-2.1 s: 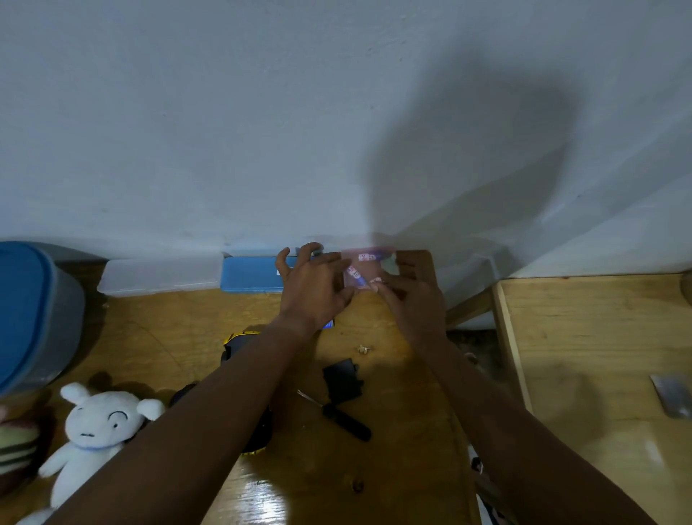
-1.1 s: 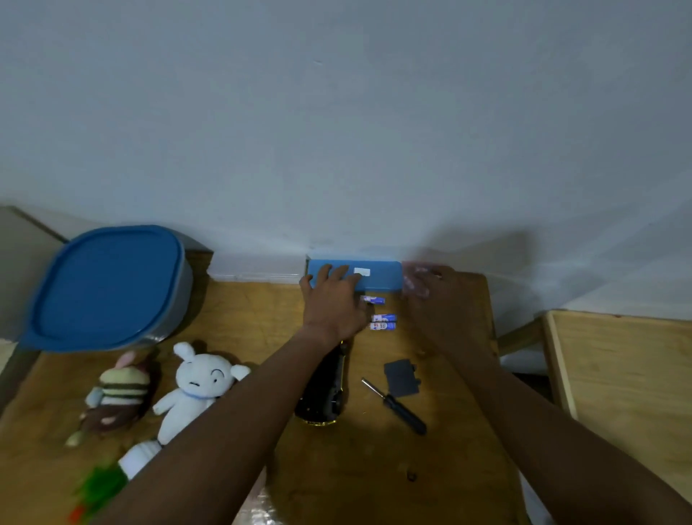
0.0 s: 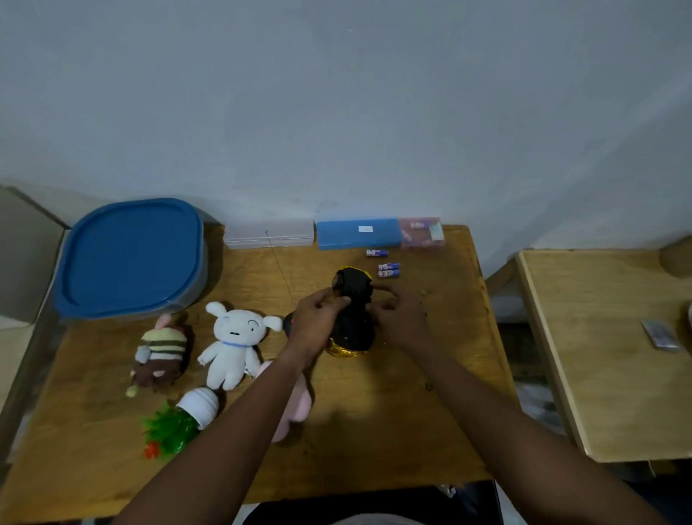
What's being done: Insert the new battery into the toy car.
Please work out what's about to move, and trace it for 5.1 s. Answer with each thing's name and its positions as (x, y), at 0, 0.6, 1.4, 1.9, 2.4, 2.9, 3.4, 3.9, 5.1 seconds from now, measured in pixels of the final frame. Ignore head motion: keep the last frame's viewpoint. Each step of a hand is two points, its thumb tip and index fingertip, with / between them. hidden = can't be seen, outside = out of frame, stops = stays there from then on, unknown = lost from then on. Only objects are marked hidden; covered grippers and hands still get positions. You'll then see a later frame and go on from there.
black and yellow toy car: (351, 312) (346, 313) (352, 317) (354, 314) (356, 308) (355, 306) (339, 306) (346, 306) (370, 312)
blue and white AA battery: (388, 274) (388, 274) (359, 302) (352, 302) (356, 296) (354, 297) (334, 298) (340, 297) (366, 299)
blue and white AA battery: (389, 266) (389, 266) (389, 266) (389, 266) (389, 266) (389, 266) (387, 252) (389, 274) (378, 312)
left hand: (347, 300)/(346, 291) (332, 289)/(344, 293) (336, 295)/(353, 296) (337, 292)/(359, 293) (352, 288)/(356, 280) (352, 287)/(351, 280) (321, 282)/(346, 285) (322, 281)/(353, 280) (353, 285)/(364, 286)
right hand: (371, 308)/(372, 284) (399, 272)/(393, 260) (368, 299)/(373, 292) (369, 298)/(367, 291) (368, 291)/(368, 286) (365, 291)/(378, 288) (392, 256)/(386, 250) (388, 269)/(389, 270) (365, 318)/(390, 289)

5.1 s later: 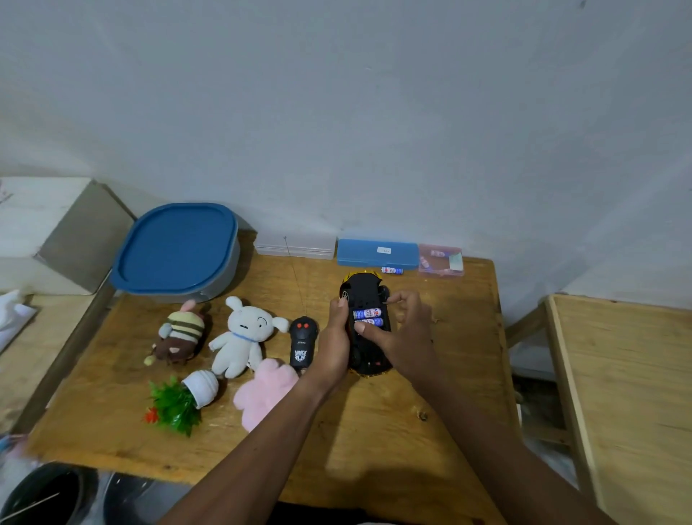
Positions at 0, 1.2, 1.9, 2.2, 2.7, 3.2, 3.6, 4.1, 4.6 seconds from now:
black and yellow toy car: (367, 324) (349, 317) (348, 308) (350, 301) (352, 299) (350, 298) (347, 300) (341, 318) (358, 348)
blue and white AA battery: (367, 313) (346, 307) (347, 300) (348, 292) (350, 289) (348, 287) (347, 289) (340, 308) (356, 335)
blue and white AA battery: (369, 322) (347, 311) (349, 306) (350, 300) (352, 298) (350, 296) (348, 299) (342, 316) (358, 342)
blue and white AA battery: (391, 271) (389, 278) (352, 314) (354, 308) (355, 306) (352, 306) (349, 309) (345, 325) (360, 352)
left hand: (347, 292)/(364, 298) (329, 298)/(356, 301) (329, 289)/(361, 294) (327, 279)/(363, 290) (327, 276)/(361, 281) (324, 275)/(365, 283) (322, 276)/(358, 284) (325, 296)/(358, 303) (364, 349)/(363, 329)
right hand: (356, 326)/(386, 303) (387, 277)/(391, 279) (364, 310)/(367, 304) (369, 303)/(371, 300) (373, 299)/(375, 294) (370, 303)/(370, 301) (361, 310)/(372, 305) (359, 327)/(362, 317) (421, 343)/(422, 327)

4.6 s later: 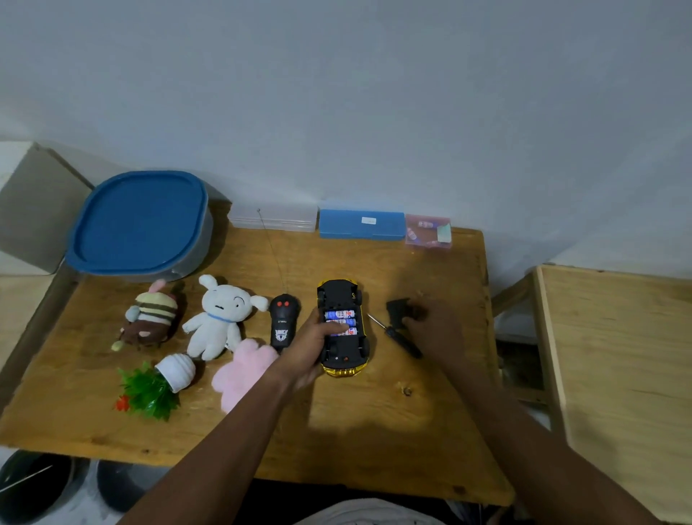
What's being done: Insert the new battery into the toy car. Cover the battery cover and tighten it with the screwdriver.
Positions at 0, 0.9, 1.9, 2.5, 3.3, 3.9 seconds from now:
black and yellow toy car: (342, 327) (339, 336) (336, 332) (337, 325) (340, 329) (317, 345)
black battery cover: (399, 312) (357, 317) (339, 329) (338, 323) (340, 329) (319, 342)
left hand: (347, 328)/(346, 307) (322, 302)/(349, 311) (312, 295)/(346, 301) (314, 295)/(345, 297) (335, 317)/(342, 303) (317, 334)/(323, 325)
right hand: (406, 320)/(408, 303) (370, 316)/(364, 296) (348, 317)/(340, 311) (338, 318)/(333, 304) (342, 322)/(362, 304) (377, 318)/(375, 311)

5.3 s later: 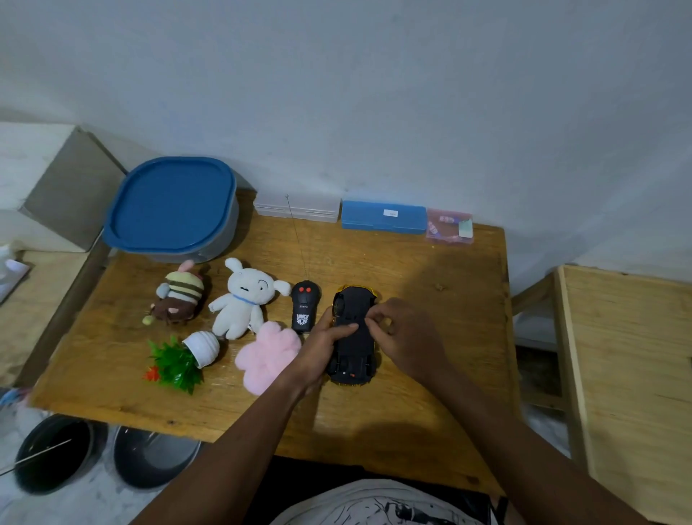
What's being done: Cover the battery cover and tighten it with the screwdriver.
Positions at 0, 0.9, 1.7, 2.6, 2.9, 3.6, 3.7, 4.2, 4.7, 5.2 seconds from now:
black and yellow toy car: (354, 334) (356, 333) (361, 335) (364, 333) (361, 332) (353, 331) (351, 331) (349, 324) (345, 321) (346, 319)
black battery cover: (354, 333) (357, 333) (362, 334) (364, 332) (361, 331) (354, 329) (352, 330) (351, 323) (347, 320) (347, 318)
black-handled screwdriver: (412, 320) (412, 320) (412, 320) (412, 320) (412, 320) (412, 320) (406, 322) (369, 310) (350, 317) (350, 314)
left hand: (355, 326)/(359, 307) (360, 329)/(363, 306) (358, 329)/(365, 310) (359, 327)/(368, 305) (357, 327)/(366, 306) (349, 324)/(359, 311) (347, 324)/(356, 313) (346, 320)/(351, 299) (342, 316)/(348, 293) (342, 313)/(349, 291)
right hand: (369, 320)/(369, 319) (368, 320)/(369, 319) (372, 318)/(370, 319) (371, 311)/(386, 310) (368, 312)/(384, 314) (396, 305)/(402, 311) (405, 326)/(410, 315) (387, 307)/(382, 306) (375, 302)/(374, 300) (375, 301)/(374, 304)

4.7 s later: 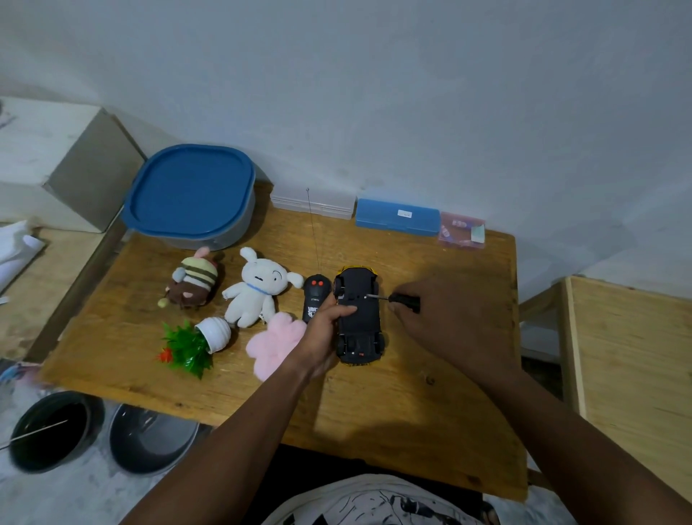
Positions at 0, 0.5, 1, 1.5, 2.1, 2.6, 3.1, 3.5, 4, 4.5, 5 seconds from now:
black and yellow toy car: (358, 316) (358, 314) (358, 313) (358, 313) (356, 307) (356, 303) (354, 302) (357, 304) (360, 305) (361, 310) (361, 315)
right hand: (391, 298)/(388, 297) (391, 297)/(388, 301) (391, 297)/(389, 299) (389, 297)/(388, 301) (384, 292)/(396, 305) (385, 288)/(390, 286) (380, 302)/(389, 283) (387, 290)/(400, 310) (387, 292)/(403, 314) (388, 301)/(405, 312) (393, 308)/(402, 307)

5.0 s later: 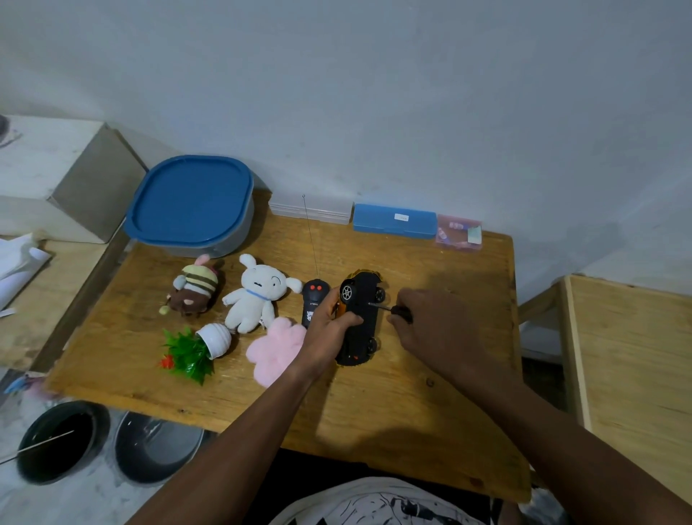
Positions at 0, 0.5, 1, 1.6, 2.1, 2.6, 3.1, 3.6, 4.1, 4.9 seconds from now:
black and yellow toy car: (358, 317) (355, 313) (352, 309) (354, 307) (358, 310) (359, 310) (363, 307) (356, 307) (351, 312) (343, 304)
black battery cover: (362, 319) (360, 316) (357, 312) (358, 310) (362, 312) (364, 312) (366, 310) (360, 309) (355, 314) (345, 303)
black-handled screwdriver: (398, 311) (396, 312) (394, 303) (396, 303) (399, 303) (400, 303) (401, 304) (397, 301) (393, 308) (410, 299)
left hand: (358, 318)/(363, 292) (356, 314)/(360, 286) (354, 307)/(358, 281) (356, 306)/(360, 280) (359, 308)/(363, 281) (359, 307)/(364, 280) (363, 305)/(367, 276) (356, 305)/(360, 275) (351, 311)/(356, 284) (342, 302)/(347, 283)
right hand: (388, 310)/(399, 309) (388, 316)/(395, 306) (383, 304)/(391, 293) (388, 310)/(392, 296) (385, 297)/(398, 299) (391, 294)/(404, 316) (389, 301)/(403, 314) (391, 300)/(400, 307) (384, 311)/(388, 310) (402, 299)/(395, 306)

